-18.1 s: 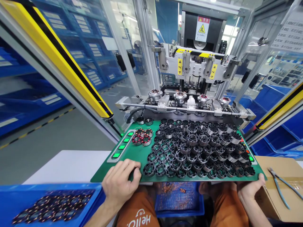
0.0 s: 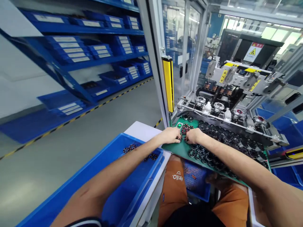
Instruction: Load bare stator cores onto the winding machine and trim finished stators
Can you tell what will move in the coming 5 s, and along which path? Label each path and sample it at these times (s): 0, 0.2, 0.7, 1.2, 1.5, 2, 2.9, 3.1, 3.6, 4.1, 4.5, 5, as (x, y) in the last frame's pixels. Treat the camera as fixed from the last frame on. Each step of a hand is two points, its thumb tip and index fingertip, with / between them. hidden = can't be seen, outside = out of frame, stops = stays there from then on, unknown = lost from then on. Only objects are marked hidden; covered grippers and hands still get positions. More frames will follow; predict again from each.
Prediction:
copper-wound stator: (239, 112) (239, 112) (239, 112) (237, 111) (234, 112) (235, 110) (182, 136) (174, 145) (179, 141) stops
copper-wound stator: (259, 120) (259, 120) (259, 120) (256, 118) (255, 119) (269, 116) (206, 167) (182, 150) (185, 143) stops
bare black stator core: (192, 153) (192, 153) (192, 153) (192, 153) (192, 153) (192, 153) (192, 153) (190, 153) (186, 153) (189, 155) (207, 167) (180, 155)
bare black stator core: hidden hidden hidden hidden hidden hidden hidden hidden (203, 159) (201, 157) (224, 170) (271, 186)
left hand: (182, 140)/(181, 136) (180, 139)/(181, 137) (217, 119)/(219, 112) (240, 115)/(233, 112) (236, 115)/(231, 113) (238, 114)/(231, 112) (187, 142)/(181, 144) (176, 150)/(172, 151) (188, 157)/(188, 151) (192, 160)/(190, 158) (211, 174)/(201, 169) (185, 160)/(178, 148)
right hand: (185, 145)/(186, 139) (194, 139)/(193, 135) (262, 117)/(260, 113) (254, 125)/(255, 123) (251, 126)/(253, 126) (271, 124)/(270, 125) (210, 176)/(210, 176) (181, 151)/(183, 152) (203, 164)/(203, 157) (200, 161)/(201, 159) (225, 180)/(227, 173) (268, 194)/(273, 181)

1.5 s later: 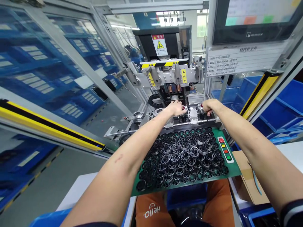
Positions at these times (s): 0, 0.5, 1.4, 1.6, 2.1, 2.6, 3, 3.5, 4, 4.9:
copper-wound stator: (183, 108) (182, 107) (114, 178) (120, 190) (126, 179) stops
copper-wound stator: (203, 107) (203, 102) (139, 213) (129, 191) (134, 178) stops
bare black stator core: (141, 185) (141, 185) (141, 185) (139, 188) (134, 193) (133, 197) (133, 217) (105, 214) (114, 197) (99, 198)
bare black stator core: hidden hidden hidden hidden (141, 198) (138, 198) outside (199, 203) (241, 169) (243, 173)
left hand: (186, 111)/(182, 111) (186, 109)/(181, 110) (120, 184)/(117, 189) (121, 195)/(118, 199) (137, 196)/(135, 189) (135, 202)/(135, 199) outside/(128, 223) (113, 219)/(104, 203) (119, 198)/(113, 188) (108, 201)/(98, 194)
right hand: (201, 115)/(204, 114) (206, 110)/(207, 111) outside/(143, 226) (121, 198)/(130, 193) (151, 198)/(154, 185) (145, 198)/(151, 191) outside/(147, 219) (206, 207)/(209, 185) (237, 169)/(243, 161) (241, 170)/(245, 164)

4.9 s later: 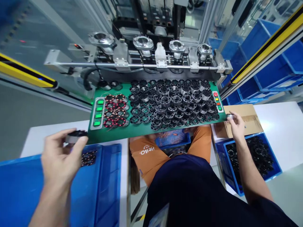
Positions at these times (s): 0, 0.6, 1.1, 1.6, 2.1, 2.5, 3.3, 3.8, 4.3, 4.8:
bare black stator core: (77, 137) (86, 135) (94, 44) (175, 39) (176, 42) (178, 46) stops
bare black stator core: (231, 117) (230, 115) (233, 53) (208, 41) (206, 40) (205, 49) stops
bare black stator core: hidden hidden hidden hidden hidden hidden hidden (118, 125) (132, 152) (128, 136)
bare black stator core: hidden hidden hidden hidden hidden hidden hidden (135, 122) (161, 142) (230, 119)
left hand: (92, 139)/(72, 134) (102, 135)/(91, 132) (115, 61)/(95, 32) (175, 44)/(176, 35) (175, 48)/(176, 39) (178, 53)/(178, 41) (129, 115)/(126, 111) (129, 127)/(128, 126) (139, 159)/(132, 146) (136, 139)/(125, 126)
right hand: (228, 117)/(230, 114) (223, 117)/(228, 112) (230, 65)/(232, 51) (206, 49)/(205, 40) (203, 51)/(203, 42) (205, 56)/(200, 42) (147, 116)/(147, 114) (135, 124)/(139, 123) (162, 156)/(170, 145) (226, 126)/(233, 114)

